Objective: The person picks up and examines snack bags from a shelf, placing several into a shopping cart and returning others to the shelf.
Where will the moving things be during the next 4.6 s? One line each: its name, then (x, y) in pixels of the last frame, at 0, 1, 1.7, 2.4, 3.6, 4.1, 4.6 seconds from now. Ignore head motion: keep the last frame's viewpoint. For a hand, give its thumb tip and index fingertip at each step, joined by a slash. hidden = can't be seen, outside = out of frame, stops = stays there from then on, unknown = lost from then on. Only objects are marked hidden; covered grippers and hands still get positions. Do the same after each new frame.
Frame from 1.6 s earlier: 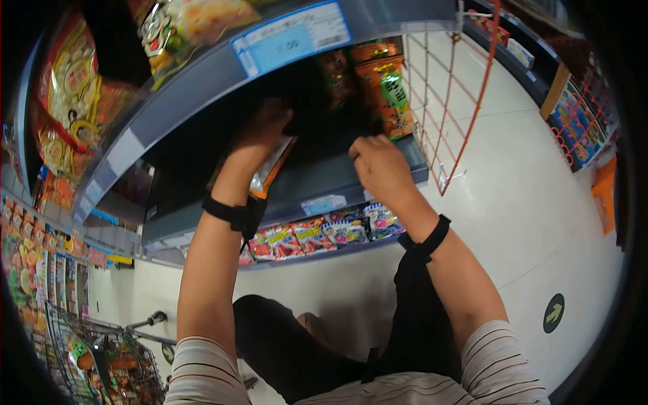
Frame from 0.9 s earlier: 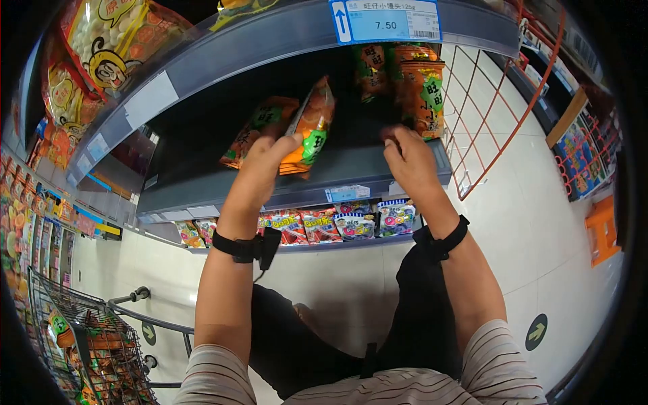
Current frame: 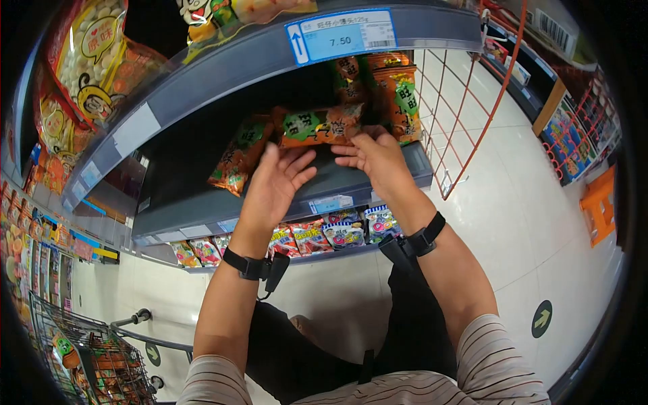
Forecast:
orange snack bag with green logo: (317, 125) (358, 84) (360, 77) (353, 89) stops
orange snack bag with green logo: (241, 154) (241, 154) (241, 154) (241, 154) (262, 142) (329, 133) (299, 148)
left hand: (267, 143)/(295, 138) (360, 88)/(354, 86) (377, 104)/(362, 97) (341, 114)/(318, 93) (253, 165)/(241, 151) (312, 168)/(297, 154) (307, 179)/(302, 159)
right hand: (353, 127)/(353, 131) (392, 162)/(394, 154) (392, 164)/(394, 156) (392, 163)/(393, 154) (326, 169)/(327, 153) (322, 145)/(328, 128) (307, 160)/(302, 144)

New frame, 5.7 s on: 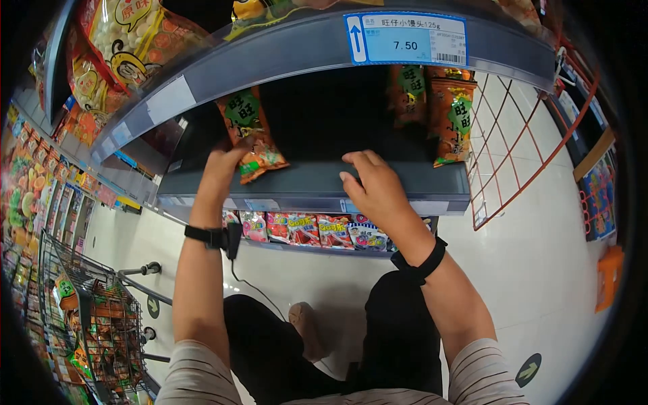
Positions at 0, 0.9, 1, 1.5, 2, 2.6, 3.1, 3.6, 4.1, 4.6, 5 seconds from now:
orange snack bag with green logo: (250, 134) (235, 144) stops
gray wire shopping cart: (93, 319) (93, 319) (93, 319) (93, 319) (93, 319) (93, 319) (72, 350) (81, 338) (68, 338) (60, 336) (66, 326)
left hand: (251, 142)/(252, 136) (161, 220)/(157, 212) (146, 238)/(143, 229) (90, 321)/(78, 315) (166, 355)/(154, 348) (115, 360)/(102, 353) (92, 351)/(82, 351) (91, 338)/(81, 338) (88, 326)/(72, 324) (81, 338)/(65, 334) (90, 324)/(78, 325)
right hand: (346, 176)/(348, 159) (339, 198)/(345, 182) (340, 199)/(345, 186) (343, 193)/(345, 181) (341, 193)/(352, 190) (343, 188)/(349, 182) (343, 188)/(339, 172) (336, 192)/(339, 181) (341, 188)/(338, 171) (316, 194)/(313, 183) (317, 192)/(311, 180)

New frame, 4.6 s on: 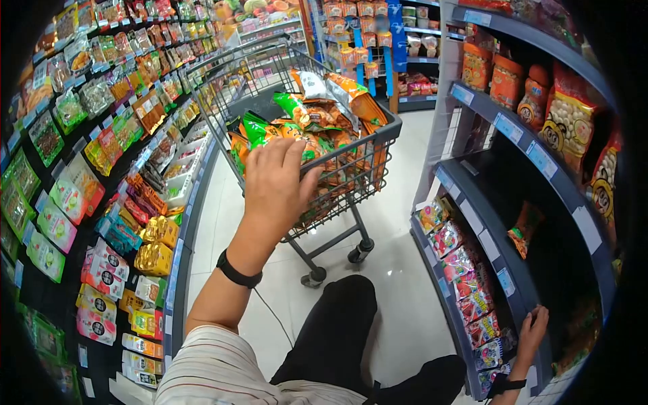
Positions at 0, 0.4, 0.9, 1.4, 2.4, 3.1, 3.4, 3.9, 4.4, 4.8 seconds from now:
gray wire shopping cart: (304, 137) (308, 136) (308, 143) (302, 156) (322, 179) (305, 155) stops
green and orange snack bag: (259, 132) (259, 132) (259, 132) (259, 132) (259, 132) (259, 132) (261, 165) (247, 145) (345, 141) (487, 261)
orange snack bag with silver back: hidden hidden hidden hidden hidden (240, 170) (240, 170) (230, 157) (239, 113) (455, 243)
left hand: (315, 171)/(304, 143) (345, 180)/(329, 160) (384, 187)/(373, 155) (403, 179)/(395, 158) (262, 148)/(265, 128) (258, 132)/(249, 119) (268, 136)/(251, 145) (238, 111)/(239, 119) (253, 77)/(265, 48) (479, 205)/(482, 215)

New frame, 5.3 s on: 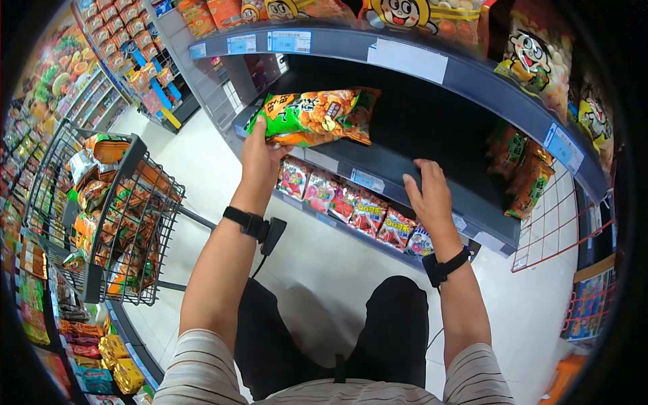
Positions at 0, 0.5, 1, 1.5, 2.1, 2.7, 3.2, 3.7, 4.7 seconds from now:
green and orange snack bag: (307, 116) (303, 99) stops
orange snack bag with silver back: (296, 140) (292, 117) (272, 123) stops
bright orange snack bag: (85, 234) (85, 234) (85, 234) (85, 234) (97, 226) (46, 211) (142, 259) (367, 161) (331, 133)
green-edged orange snack bag: hidden hidden hidden (79, 202) (72, 199) (38, 190) (120, 132) (354, 114) (342, 90)
left hand: (260, 117)/(277, 116) (276, 109)/(270, 104) (188, 206)/(167, 166) (72, 251)/(64, 204) (98, 241)/(103, 209) (47, 225)/(33, 197) (100, 248)/(101, 211) (340, 162)/(358, 142) (81, 146)/(73, 111)

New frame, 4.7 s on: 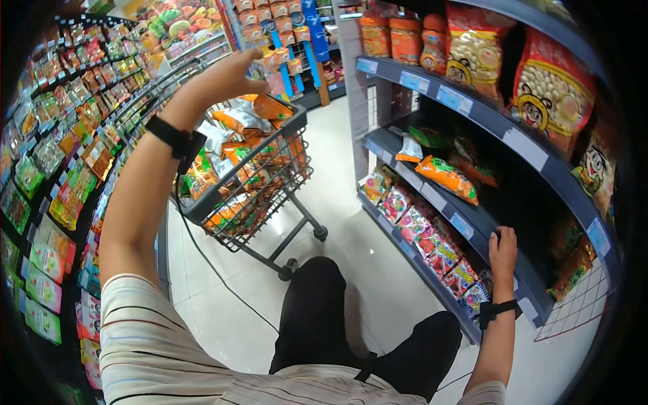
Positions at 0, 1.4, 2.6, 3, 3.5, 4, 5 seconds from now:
orange snack bag with green logo: (271, 107) (269, 107) (259, 123) (223, 63) (463, 168) (515, 194) (476, 172)
orange snack bag with silver back: hidden hidden (247, 135) (212, 88) (417, 211) (496, 230) (474, 210)
left hand: (266, 88)/(263, 55) (250, 113)/(264, 87) (243, 123)/(248, 112) (201, 62)/(210, 50) (432, 192)/(450, 176) (509, 222)/(524, 217) (466, 180)/(470, 172)

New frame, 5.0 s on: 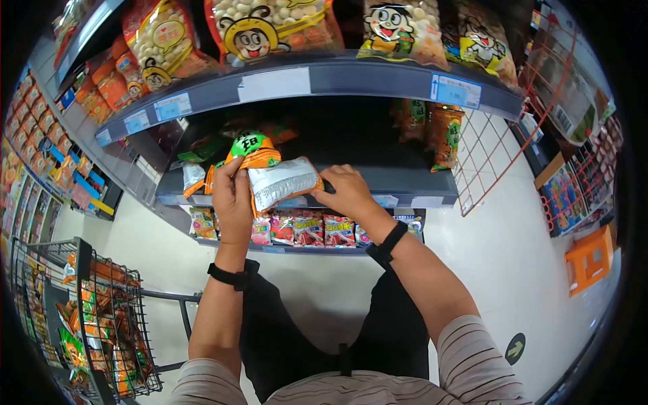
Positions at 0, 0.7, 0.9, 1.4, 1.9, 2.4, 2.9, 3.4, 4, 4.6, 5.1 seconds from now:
orange snack bag with green logo: (251, 150) (318, 158) (309, 161) stops
orange snack bag with silver back: (283, 182) (358, 159) (358, 160) (360, 162) (358, 148) (338, 147) (352, 163) (259, 183) (175, 144) hidden hidden
left hand: (242, 172)/(241, 160) (304, 180)/(303, 172) (289, 180)/(281, 168) (359, 198)/(348, 154) (360, 176)/(353, 154) (317, 154)/(327, 149) (317, 183)/(325, 180) (247, 184)/(258, 176) (160, 128)/(164, 122) (164, 104)/(160, 101) (168, 102)/(165, 99)
right hand: (317, 194)/(321, 177) (389, 142)/(387, 133) (394, 157)/(393, 149) (392, 166)/(389, 161) (396, 165)/(394, 159) (401, 148)/(396, 150) (383, 147)/(373, 145) (334, 162)/(337, 150) (367, 166)/(370, 159) stops

